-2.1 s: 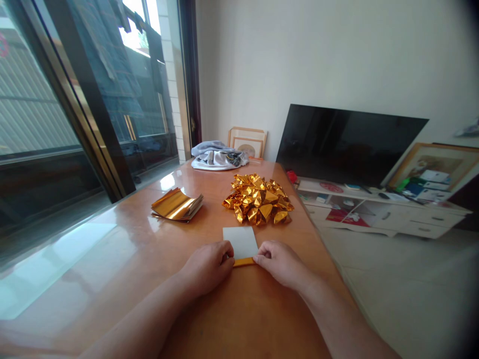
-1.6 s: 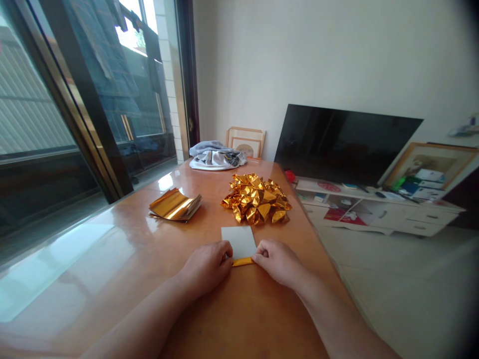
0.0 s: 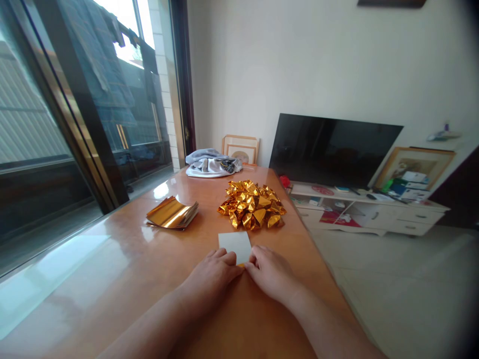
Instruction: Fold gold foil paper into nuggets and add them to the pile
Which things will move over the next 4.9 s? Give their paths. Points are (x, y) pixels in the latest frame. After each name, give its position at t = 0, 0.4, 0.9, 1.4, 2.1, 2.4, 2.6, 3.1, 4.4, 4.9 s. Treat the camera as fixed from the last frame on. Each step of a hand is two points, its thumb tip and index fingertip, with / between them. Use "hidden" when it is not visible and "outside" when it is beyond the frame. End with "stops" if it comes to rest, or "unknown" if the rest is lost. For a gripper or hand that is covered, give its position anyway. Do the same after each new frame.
gold foil sheet with white back: (236, 248) (236, 249) (236, 250) (236, 248) (236, 251) (236, 252) (234, 251) (235, 252) (226, 246) (227, 249)
left hand: (240, 277)/(245, 279) (236, 279)/(243, 281) (235, 277)/(244, 280) (236, 276)/(245, 275) (221, 277)/(232, 281) (211, 280)/(222, 285) (203, 277)/(207, 285) (215, 270)/(218, 270) (226, 269)/(227, 271) (230, 274)/(235, 278)
right hand: (250, 263)/(254, 264) (251, 267)/(258, 265) (261, 266)/(260, 262) (253, 263)/(258, 261) (252, 265)/(257, 261) (251, 265)/(257, 261) (252, 265)/(257, 261) (254, 265)/(254, 264) (247, 258)/(247, 254) (246, 271)/(243, 275)

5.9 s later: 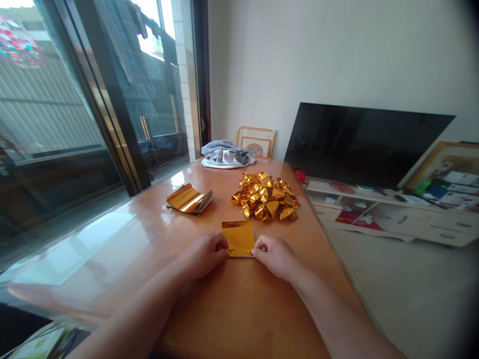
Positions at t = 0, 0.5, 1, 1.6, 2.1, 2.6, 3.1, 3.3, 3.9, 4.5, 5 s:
left hand: (222, 253)/(226, 253) (221, 253)/(225, 254) (222, 254)/(225, 253) (221, 254)/(228, 252) (220, 252)/(227, 254) (234, 251)/(225, 252) unknown
right hand: (255, 252)/(259, 255) (258, 253)/(259, 256) (259, 254)/(259, 257) (256, 254)/(259, 256) (256, 253)/(259, 256) (257, 253)/(258, 255) (257, 251)/(258, 254) (260, 252)/(261, 255) (254, 273)/(249, 260) (250, 276)/(248, 257) (248, 274)/(248, 261)

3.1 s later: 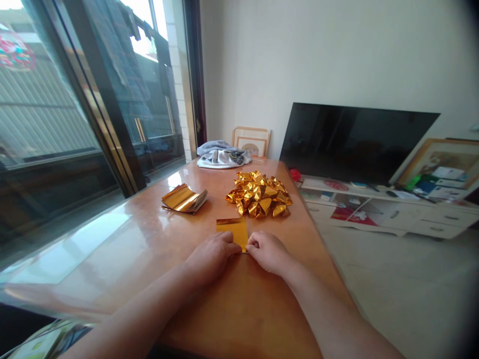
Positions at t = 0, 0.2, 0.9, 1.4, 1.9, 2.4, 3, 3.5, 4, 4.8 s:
right hand: (251, 247)/(251, 250) (254, 248)/(254, 251) (247, 267)/(242, 256) (243, 271)/(242, 254) (241, 268)/(241, 256) (245, 256)/(246, 258) (245, 247)/(245, 249) (240, 248)/(241, 251) (252, 241)/(250, 241) (247, 242)/(248, 248)

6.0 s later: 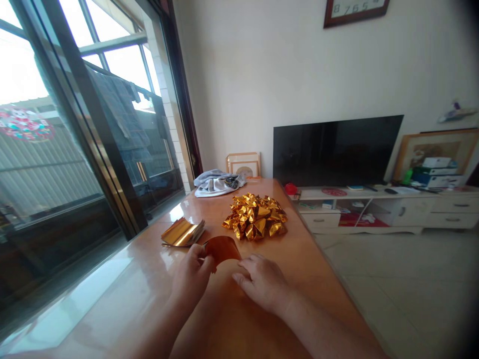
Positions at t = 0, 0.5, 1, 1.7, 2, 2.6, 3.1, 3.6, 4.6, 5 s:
gold foil sheet with white back: (222, 249) (236, 264) (237, 267) stops
left hand: (212, 259)/(209, 261) (225, 285)/(228, 286) (235, 286)/(235, 289) (226, 287)/(231, 290) (226, 282)/(229, 284) (225, 285)/(229, 284) (222, 282)/(234, 282) (235, 288)/(242, 298) (237, 299)/(243, 299) (238, 300)/(243, 296)
right hand: (237, 275)/(239, 271) (251, 261)/(242, 257) (249, 280)/(245, 274) (251, 280)/(256, 290) (252, 279)/(256, 283) (251, 281)/(255, 283) (253, 280)/(255, 282) (255, 282)/(255, 283) (264, 274)/(263, 277) (251, 286)/(247, 284)

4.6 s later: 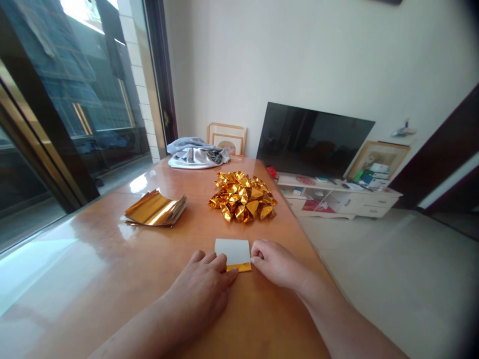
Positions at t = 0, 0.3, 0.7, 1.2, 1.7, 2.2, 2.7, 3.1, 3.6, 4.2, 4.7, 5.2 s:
left hand: (231, 287)/(235, 284) (231, 287)/(235, 281) (231, 289)/(234, 282) (212, 279)/(210, 292) (199, 261)/(204, 268) (212, 268)/(219, 271) stops
right hand: (255, 258)/(254, 260) (246, 272)/(238, 268) (240, 292)/(241, 265) (236, 298)/(244, 264) (236, 298)/(243, 264) (236, 298)/(242, 265) (232, 288)/(231, 262) (215, 298)/(216, 276) (233, 295)/(237, 270) (237, 279)/(240, 281) (236, 248)/(237, 235) (231, 249)/(235, 246)

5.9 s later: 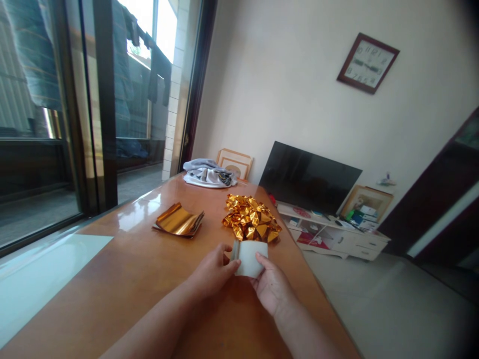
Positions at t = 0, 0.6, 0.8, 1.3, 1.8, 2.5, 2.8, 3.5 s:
gold foil sheet with white back: (251, 258) (240, 287) (240, 288) (240, 293) (239, 277) stops
left hand: (239, 260)/(233, 253) (224, 273)/(235, 256) (226, 272)/(234, 268) (227, 278)/(233, 285) (235, 273)/(232, 285) (228, 277)/(232, 275) (228, 279)/(234, 276) (226, 281)/(232, 278)
right hand: (255, 254)/(252, 253) (255, 280)/(258, 267) (254, 286)/(254, 281) (264, 307)/(248, 295) (255, 285)/(254, 292) (247, 275)/(254, 280) (249, 274)/(254, 278) (236, 314)/(235, 288)

